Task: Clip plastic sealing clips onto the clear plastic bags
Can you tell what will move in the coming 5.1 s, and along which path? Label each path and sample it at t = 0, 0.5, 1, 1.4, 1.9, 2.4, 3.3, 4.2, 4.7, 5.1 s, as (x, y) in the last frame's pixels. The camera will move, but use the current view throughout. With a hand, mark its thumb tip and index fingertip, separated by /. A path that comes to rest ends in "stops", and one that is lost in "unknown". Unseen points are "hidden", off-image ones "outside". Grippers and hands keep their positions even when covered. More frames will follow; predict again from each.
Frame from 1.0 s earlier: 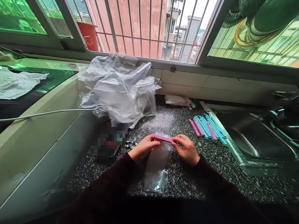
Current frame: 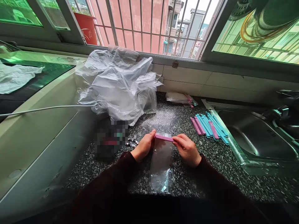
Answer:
pink sealing clip: (164, 138) (163, 138) (164, 138) (164, 138) (164, 138) (167, 136) (173, 137) (176, 137) stops
folded clear plastic bag: (162, 163) (162, 164) (164, 164) (163, 163) (163, 163) (162, 162) (161, 159) (159, 156) stops
right hand: (175, 141)/(170, 139) (175, 141)/(170, 140) (175, 141)/(171, 141) (175, 141)/(171, 141) (175, 141)/(171, 140) (177, 140)/(173, 139) (179, 139)/(178, 138) (182, 139)/(179, 138) (181, 139)/(179, 137) (178, 139)/(177, 136)

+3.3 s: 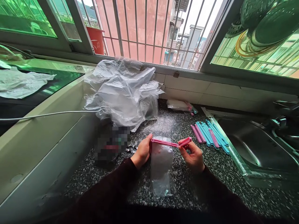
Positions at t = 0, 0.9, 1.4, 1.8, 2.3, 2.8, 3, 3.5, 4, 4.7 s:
pink sealing clip: (174, 144) (177, 144) (177, 145) (177, 145) (176, 147) (183, 141) (185, 139) (178, 145) (177, 147) (176, 147)
folded clear plastic bag: (162, 167) (160, 164) (160, 164) (158, 164) (157, 165) (165, 164) (165, 161) (160, 164) (158, 163) (158, 166)
left hand: (154, 133)/(154, 139) (151, 133)/(153, 137) (151, 132)/(154, 138) (151, 131)/(153, 137) (152, 131)/(153, 139) (163, 145)/(163, 143) (162, 144)/(162, 142) (165, 147)/(166, 146) (163, 142)/(160, 148) (163, 144)/(160, 147)
right hand: (180, 146)/(179, 145) (183, 147)/(180, 146) (182, 146)/(180, 144) (180, 147)/(178, 144) (175, 150)/(176, 146) (182, 143)/(182, 142) (184, 140)/(185, 140) (177, 147)/(178, 146) (176, 148)/(177, 148) (176, 150)/(177, 146)

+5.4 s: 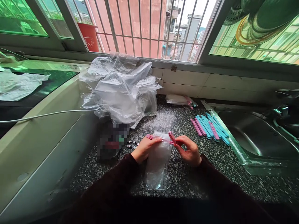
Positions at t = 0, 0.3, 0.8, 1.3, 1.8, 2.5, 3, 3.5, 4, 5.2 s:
pink sealing clip: (169, 141) (165, 138) (163, 138) (162, 139) (164, 142) (164, 141) (163, 140) (163, 142) (166, 138) (164, 137)
left hand: (163, 139)/(163, 141) (163, 139)/(165, 141) (165, 144)/(166, 140) (162, 135)/(158, 141) (163, 138)/(160, 141) (159, 134)/(156, 138) (155, 129)/(156, 138) (161, 135)/(157, 141) (164, 139)/(164, 142) (160, 135)/(162, 134)
right hand: (175, 144)/(173, 143) (173, 145)/(171, 143) (173, 145)/(170, 143) (172, 146)/(169, 143) (169, 148)/(172, 149) (170, 149)/(172, 150) (170, 147)/(173, 151) (169, 148)/(174, 152) (174, 142)/(176, 145) (172, 144)/(173, 137)

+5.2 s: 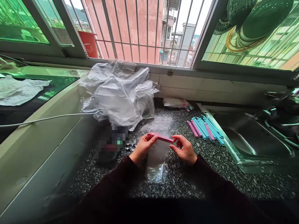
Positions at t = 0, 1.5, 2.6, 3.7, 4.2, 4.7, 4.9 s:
pink sealing clip: (163, 138) (184, 107) (184, 104) stops
folded clear plastic bag: (157, 158) (173, 106) (172, 102) stops
clear plastic bag: hidden hidden hidden hidden (99, 79) (112, 95) (133, 126)
left hand: (158, 137)/(161, 136) (165, 105)/(166, 103) (165, 112)/(165, 112) unknown
right hand: (171, 145)/(172, 138) (186, 110)/(186, 112) (173, 113)/(174, 113) (128, 92)/(129, 92) (94, 86)/(100, 86) (112, 91)/(112, 91) (142, 129)/(139, 128)

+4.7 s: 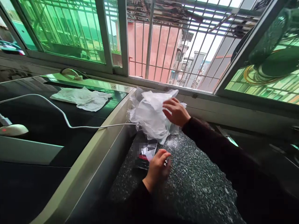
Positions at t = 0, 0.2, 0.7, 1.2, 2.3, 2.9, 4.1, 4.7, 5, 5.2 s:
clear plastic bag: (161, 112) (177, 141) (190, 173) (203, 188) (219, 191) (213, 168) (210, 172) (202, 149) (204, 149) (205, 151)
left hand: (168, 159)/(172, 156) (165, 154)/(167, 151) (193, 176)/(191, 179) (219, 211)/(217, 203) (195, 191)/(199, 183) (197, 168)/(196, 174) (192, 179)/(191, 180) (188, 142)/(184, 142) (185, 144)/(183, 146) (187, 145)/(185, 146)
right hand: (162, 110)/(160, 109) (186, 146)/(182, 145) (214, 196)/(209, 194) (221, 205)/(218, 202) (233, 179)/(235, 185) (227, 167)/(233, 176) (232, 184)/(232, 189) (223, 152)/(221, 154) (226, 154)/(225, 156) (227, 155)/(226, 157)

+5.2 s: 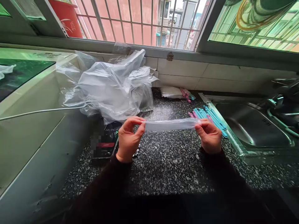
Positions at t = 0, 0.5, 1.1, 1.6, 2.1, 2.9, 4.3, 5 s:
clear plastic bag: (170, 125) (172, 131) (160, 143) (166, 146) (166, 142) (179, 136) (172, 139) (172, 136)
left hand: (145, 124)/(143, 125) (144, 125)/(141, 127) (144, 124)/(141, 125) (151, 126)/(148, 127) (153, 126)/(154, 124) (160, 143)/(161, 137) (155, 135)/(155, 129) (163, 143)/(164, 134)
right hand: (196, 125)/(196, 127) (203, 130)/(204, 128) (186, 130)/(187, 133) (191, 129)/(188, 124) (180, 132)/(185, 134) (194, 142)/(192, 144) (187, 138)/(186, 133) (184, 141)/(183, 143)

